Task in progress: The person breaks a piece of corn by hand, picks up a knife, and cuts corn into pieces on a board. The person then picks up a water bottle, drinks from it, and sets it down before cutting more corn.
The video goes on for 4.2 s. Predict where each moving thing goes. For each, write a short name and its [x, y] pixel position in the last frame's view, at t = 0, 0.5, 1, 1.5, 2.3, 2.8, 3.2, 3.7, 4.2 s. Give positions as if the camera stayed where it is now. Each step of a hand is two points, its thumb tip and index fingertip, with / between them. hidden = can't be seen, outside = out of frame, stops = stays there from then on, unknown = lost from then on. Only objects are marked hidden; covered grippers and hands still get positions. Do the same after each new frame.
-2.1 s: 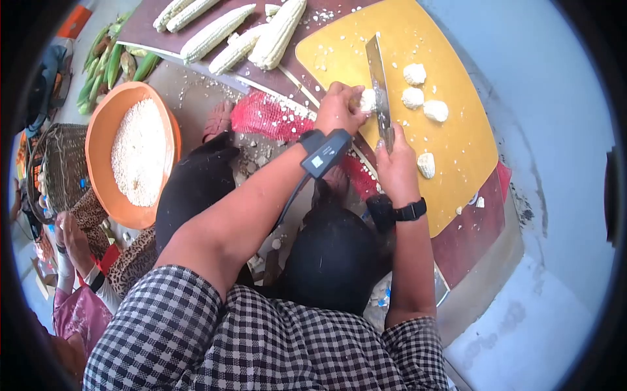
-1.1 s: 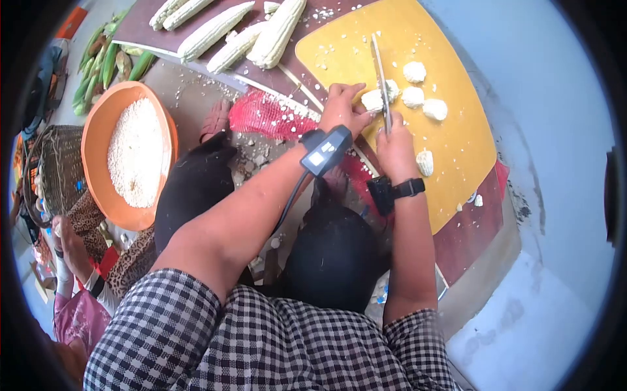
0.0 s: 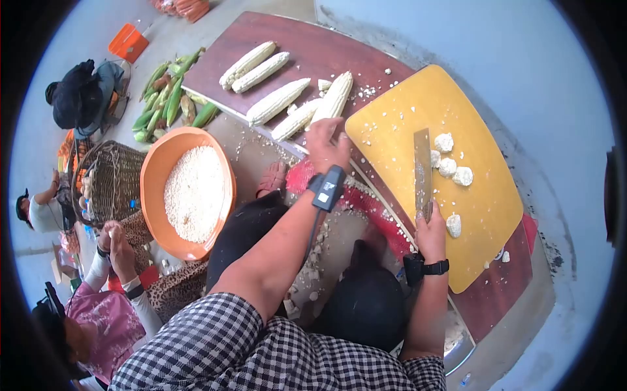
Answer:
steel cleaver: [422, 168] [423, 167] [436, 179] [457, 315] [463, 275] [474, 290] [436, 213] [430, 168] [427, 113]
large husked white corn cob: [333, 101] [333, 102] [343, 138] [411, 259] [423, 262] [421, 253] [361, 150] [366, 155] [373, 156]
left hand: [344, 137]/[339, 120] [333, 132]/[317, 105] [328, 172]/[331, 151] [394, 274]/[407, 252] [416, 271]/[425, 254] [411, 249]/[414, 245] [351, 181]/[349, 153] [341, 179]/[343, 148] [342, 175]/[352, 146]
right hand: [419, 214]/[428, 200] [423, 211]/[431, 196] [425, 234]/[431, 219] [425, 342]/[436, 331] [446, 305]/[455, 298] [448, 310]/[452, 304] [422, 265]/[429, 252] [427, 211]/[431, 202] [427, 170]/[432, 163]

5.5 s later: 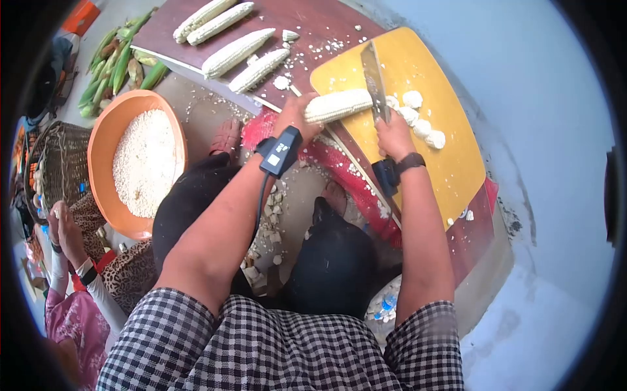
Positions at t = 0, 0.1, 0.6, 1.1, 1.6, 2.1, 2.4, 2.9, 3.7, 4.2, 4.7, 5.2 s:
steel cleaver: [374, 78] [382, 82] [372, 90] [380, 75] [358, 79] [359, 77] [360, 78] [368, 83] [402, 72] [422, 71] [372, 79] [404, 60]
large husked white corn cob: [338, 106] [339, 105] [342, 108] [347, 94] [332, 103] [334, 103] [335, 101] [335, 104] [343, 104] [356, 104] [351, 104] [362, 59]
left hand: [318, 126]/[317, 96] [320, 124]/[316, 94] [326, 121]/[328, 93] [331, 116]/[328, 80] [315, 126]/[314, 94] [313, 121]/[314, 89] [318, 125]/[316, 92] [315, 126]/[317, 96] [326, 123]/[325, 90] [340, 121]/[336, 91] [338, 124]/[337, 93] [347, 96]/[341, 54]
right hand: [378, 120]/[378, 118] [385, 123]/[384, 120] [383, 130]/[386, 122] [388, 128]/[394, 115] [370, 125]/[373, 121] [372, 124]/[374, 120] [370, 123]/[373, 120] [376, 132]/[380, 122] [399, 133]/[403, 124] [419, 122]/[424, 115] [377, 126]/[384, 119] [389, 109]/[395, 98]

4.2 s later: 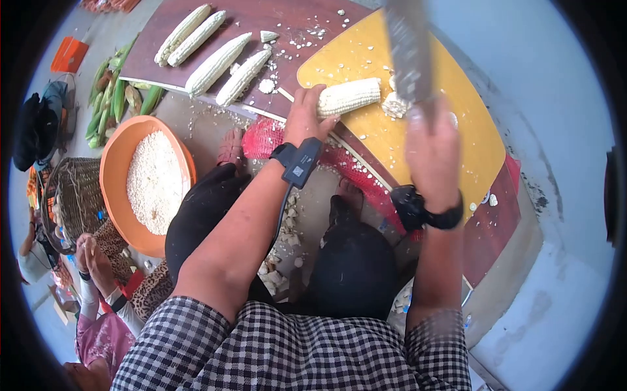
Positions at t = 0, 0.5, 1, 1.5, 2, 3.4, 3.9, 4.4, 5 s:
steel cleaver: [409, 49] [361, 67] [388, 39] [359, 55] [354, 58] [361, 47] [359, 54] [354, 65] [403, 37]
large husked white corn cob: [348, 97] [344, 99] [342, 49] [342, 90] [343, 91] [347, 91] [347, 91] [346, 94] [363, 37]
left hand: [335, 119]/[323, 86] [333, 122]/[326, 89] [331, 93]/[311, 48] [332, 113]/[316, 78] [329, 113]/[320, 77] [338, 115]/[327, 81] [339, 111]/[320, 80] [336, 115]/[325, 83] [297, 64]/[273, 49]
right hand: [415, 111]/[421, 101] [375, 118]/[382, 109] [381, 99]/[386, 85] [378, 107]/[385, 94] [371, 104]/[376, 98] [380, 115]/[385, 94] [383, 113]/[388, 101] [370, 121]/[377, 106] [396, 100]/[400, 97]

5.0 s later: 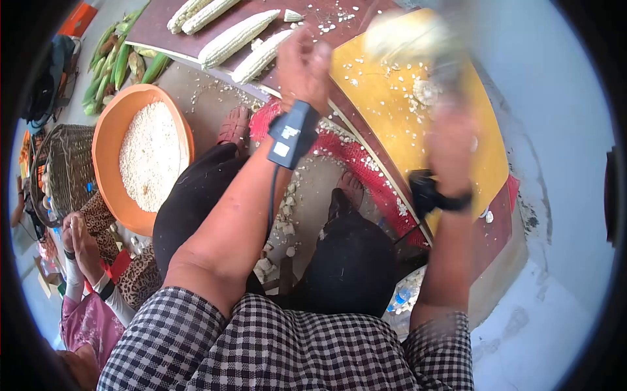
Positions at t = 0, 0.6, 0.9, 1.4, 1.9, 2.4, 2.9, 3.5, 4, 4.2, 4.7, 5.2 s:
steel cleaver: [449, 49] [400, 92] [406, 116] [398, 116] [377, 72] [424, 98] [405, 73] [435, 87] [457, 79] [575, 218] [417, 85] [419, 82]
large husked white corn cob: [402, 37] [347, 143] [325, 185] [325, 185] [340, 190] [320, 200] [350, 173] [407, 102] [401, 102] [398, 101] [394, 100] [399, 90]
left hand: [338, 52]/[310, 30] [341, 97]/[339, 91] [307, 175]/[301, 164] [320, 194]/[325, 172] [329, 193]/[338, 186] [314, 198]/[315, 190] [341, 176]/[327, 161] [394, 116]/[393, 80] [386, 113]/[383, 84] [385, 111]/[378, 84] [389, 102]/[377, 79] [378, 92]/[363, 67]
right hand: [430, 109]/[433, 106] [398, 112]/[408, 103] [400, 118]/[407, 106] [391, 124]/[398, 112] [389, 127]/[402, 120] [425, 147]/[429, 136] [404, 117]/[403, 116] [431, 155]/[436, 140] [449, 148]/[452, 139] [543, 203]/[536, 194] [419, 141]/[426, 129] [415, 126]/[418, 121]

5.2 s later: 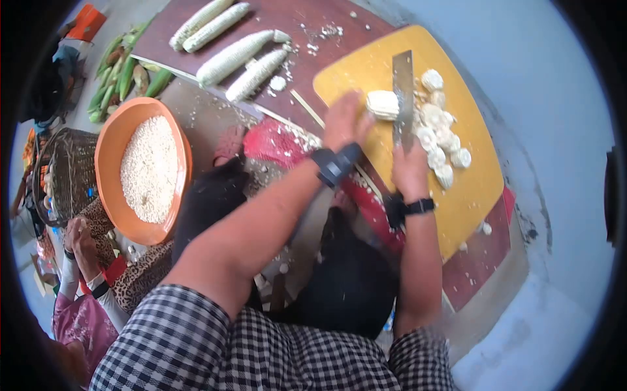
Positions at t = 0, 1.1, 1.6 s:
left hand: [362, 107]/[348, 84] [379, 129]/[387, 97] [374, 123]/[385, 94]

